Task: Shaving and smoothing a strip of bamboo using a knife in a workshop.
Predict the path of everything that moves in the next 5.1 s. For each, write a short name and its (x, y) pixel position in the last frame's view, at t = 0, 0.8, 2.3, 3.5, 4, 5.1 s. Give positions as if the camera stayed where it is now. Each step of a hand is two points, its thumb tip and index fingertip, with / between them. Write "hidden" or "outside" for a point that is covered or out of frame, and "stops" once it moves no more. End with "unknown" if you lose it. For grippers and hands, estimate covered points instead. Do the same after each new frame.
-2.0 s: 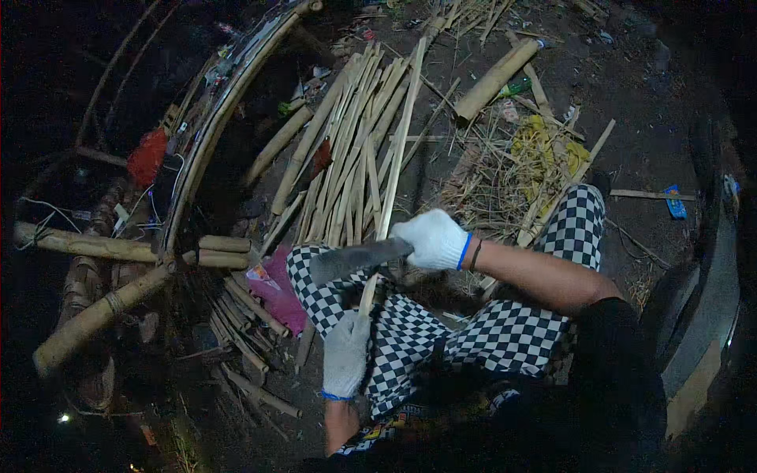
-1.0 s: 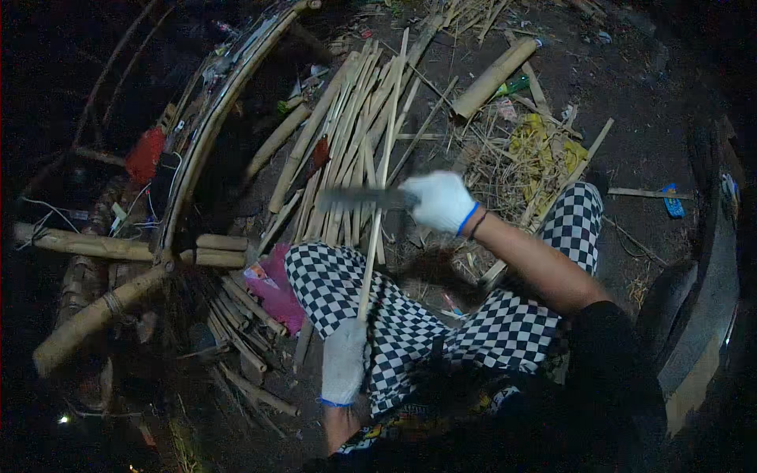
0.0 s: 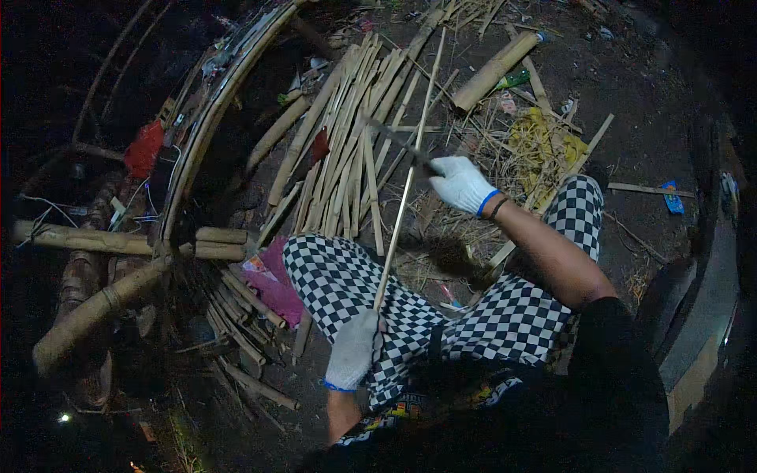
long pale bamboo strip: (400, 215) (388, 197) (390, 213) (424, 227) (401, 241) (399, 238)
broad-bladed knife with dark handle: (410, 151) (373, 223) (402, 147) (497, 100) (489, 113) (487, 111)
left hand: (374, 319)/(382, 330) (371, 305)/(373, 308) (368, 334)/(368, 330) (377, 347)/(373, 351) (366, 325)/(355, 327) (358, 315)/(355, 320)
right hand: (430, 179)/(437, 176) (409, 229)/(411, 225) (430, 168)/(434, 166) (485, 110)/(486, 129) (470, 113)/(468, 122) (466, 110)/(466, 118)

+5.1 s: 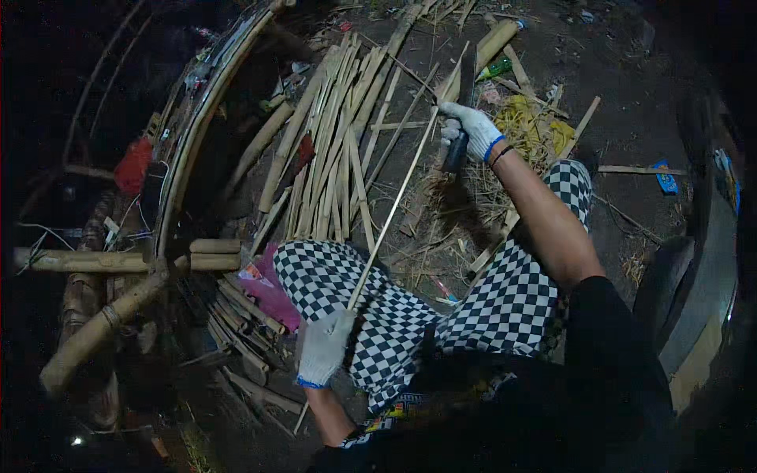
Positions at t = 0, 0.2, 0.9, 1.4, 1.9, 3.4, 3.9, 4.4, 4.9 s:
long pale bamboo strip: (382, 236) (382, 237) (383, 236) (369, 233) (370, 231) (366, 214) (363, 214) (370, 220) (366, 226)
broad-bladed knife with dark handle: (464, 101) (464, 98) (464, 97) (455, 99) (449, 101) (367, 198) (377, 192) (379, 162) (371, 201)
left hand: (348, 316)/(346, 321) (350, 318)/(347, 319) (356, 305)/(354, 298) (363, 249)/(362, 251) (363, 241)/(362, 244) (362, 250)/(362, 262) (361, 255)/(362, 265) (365, 266)/(366, 275) (362, 284)/(364, 291)
right hand: (442, 102)/(443, 109) (441, 101)/(442, 109) (442, 101)/(447, 110) (435, 107)/(439, 115) (429, 113)/(432, 118) (399, 194)/(396, 184) (402, 185)/(394, 173) (409, 181)/(406, 172) (404, 193)/(400, 185)

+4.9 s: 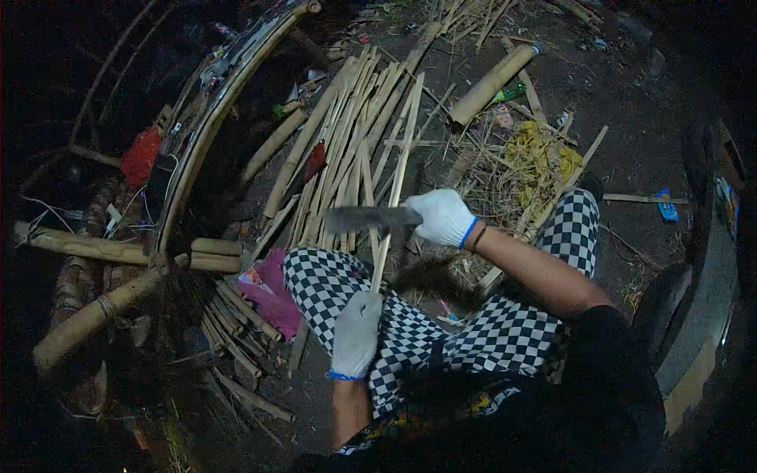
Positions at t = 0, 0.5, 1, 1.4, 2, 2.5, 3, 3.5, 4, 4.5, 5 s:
long pale bamboo strip: (384, 242) (394, 255) (387, 270) (389, 278) (390, 289) (396, 270) (387, 280) (385, 282) (381, 280) (372, 285) (377, 289)
broad-bladed knife with dark handle: (388, 218) (428, 139) (412, 159) (427, 143) (455, 137) (465, 118) (480, 117) (441, 157) (408, 172) (396, 181) (404, 179)
left hand: (377, 300)/(377, 307) (378, 322)/(375, 325) (374, 342)/(372, 346) (369, 360)/(367, 363) (368, 374)/(367, 381) (367, 376)/(368, 384) (363, 365)/(356, 362) (365, 357)/(359, 354) (367, 354)/(365, 362) stops
right hand: (421, 213)/(418, 205) (445, 166)/(445, 159) (440, 177)/(443, 173) (447, 164)/(451, 162) (456, 154)/(462, 153) (462, 138)/(467, 148) (465, 133)/(465, 149) (445, 166)/(451, 169) (436, 188)/(439, 183) (426, 196)/(429, 190) (431, 193)/(433, 189)

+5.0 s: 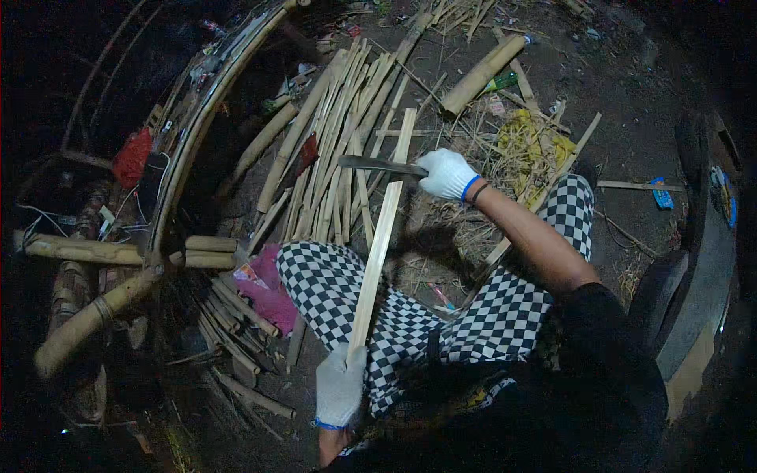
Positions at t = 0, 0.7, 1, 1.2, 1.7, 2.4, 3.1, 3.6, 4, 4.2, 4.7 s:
long pale bamboo strip: (371, 278) (367, 274) (368, 275) (379, 277) (375, 274) (377, 276) (397, 258) (385, 268) (375, 268) (382, 284) (407, 257)
broad-bladed knife with dark handle: (396, 168) (388, 170) (385, 182) (406, 144) (396, 164) (405, 148) (466, 110) (429, 148) (401, 148) (424, 120) (450, 118)
left hand: (363, 348)/(362, 358) (359, 350)/(362, 365) (360, 350)/(362, 361) (367, 350)/(367, 361) (364, 355)/(367, 363) (365, 362)/(368, 375) (369, 372)/(372, 383) (367, 357)/(366, 366) (364, 360)/(369, 376) (374, 372)/(367, 379) (377, 368)/(379, 379)
right hand: (423, 181)/(425, 177) (417, 187)/(419, 181) (417, 189)/(418, 182) (427, 168)/(429, 162) (424, 172)/(424, 166) (432, 161)/(436, 158) (455, 130)/(460, 143) (434, 159)/(437, 158) (427, 164)/(427, 158) (443, 145)/(445, 142) (448, 143)/(451, 145)

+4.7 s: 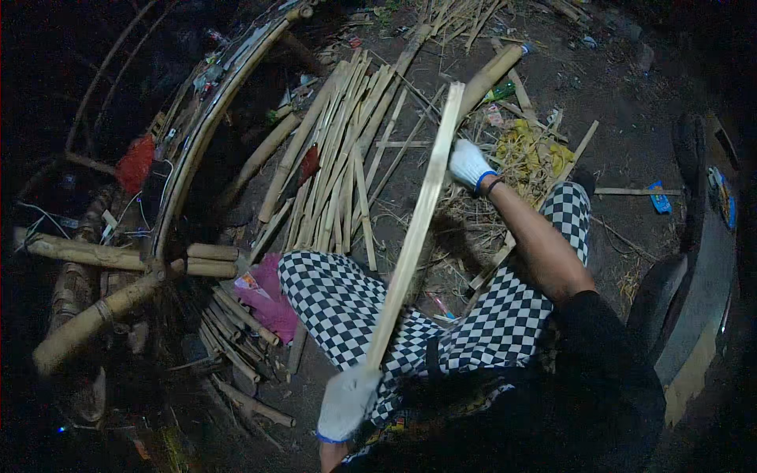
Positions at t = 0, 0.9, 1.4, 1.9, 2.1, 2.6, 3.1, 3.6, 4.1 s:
long pale bamboo strip: (405, 266) (366, 273) (372, 281) (373, 280) (366, 277) (374, 286) (368, 282) (380, 294) (399, 261)
broad-bladed knife with dark handle: (447, 130) (408, 164) (390, 192) (397, 178) (378, 219) (396, 187) (384, 205) (434, 143) (469, 119)
left hand: (376, 374)/(377, 385) (347, 358)/(351, 354) (364, 353)/(356, 349) (364, 355)/(359, 352) (362, 353)/(357, 351) (365, 361)/(361, 362) (359, 363)/(355, 362) (367, 369)/(365, 372) (370, 376)/(371, 381)
right hand: (445, 155)/(448, 156) (429, 184)/(431, 178) (417, 204)/(418, 197) (425, 190)/(421, 185) (414, 214)/(407, 207) (421, 200)/(421, 194) (415, 200)/(418, 193) (439, 163)/(443, 160) (458, 142)/(465, 148)

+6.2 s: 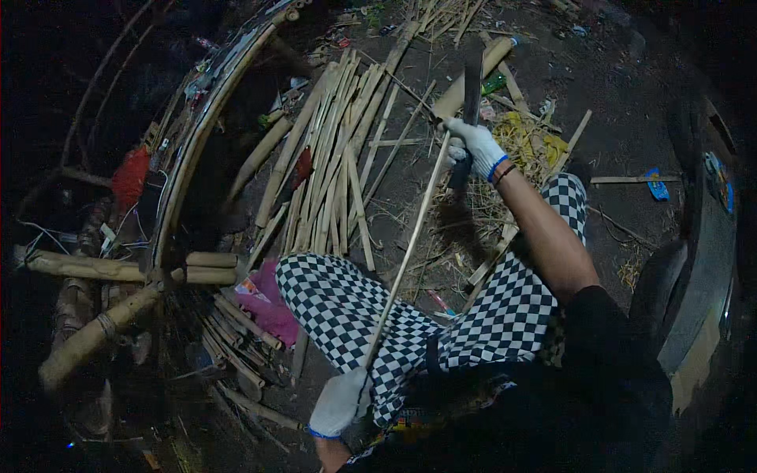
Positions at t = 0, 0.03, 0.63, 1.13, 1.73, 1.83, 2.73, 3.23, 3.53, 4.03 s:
long pale bamboo strip: (395, 287) (395, 288) (386, 295) (375, 295) (381, 278) (375, 272) (370, 258) stops
broad-bladed knife with dark handle: (470, 114) (470, 115) (470, 118) (473, 117) (505, 104) (504, 96) (456, 112) (443, 116) (431, 125) (415, 143)
left hand: (366, 379)/(363, 382) (366, 380)/(363, 383) (357, 376)/(363, 380) (351, 351)/(347, 346) (339, 372)/(331, 372) (337, 360)/(333, 361) (349, 308)/(348, 309) (348, 318)/(343, 312) (348, 318)/(348, 314) (350, 320)/(350, 324)
right hand: (450, 116)/(442, 129) (449, 117)/(443, 130) (448, 124)/(449, 133) (454, 120)/(449, 127) (491, 94)/(485, 102) (494, 95)/(483, 104) (455, 113)/(454, 128) (441, 122)/(446, 144) (433, 137)/(438, 152) (424, 149)/(431, 160)

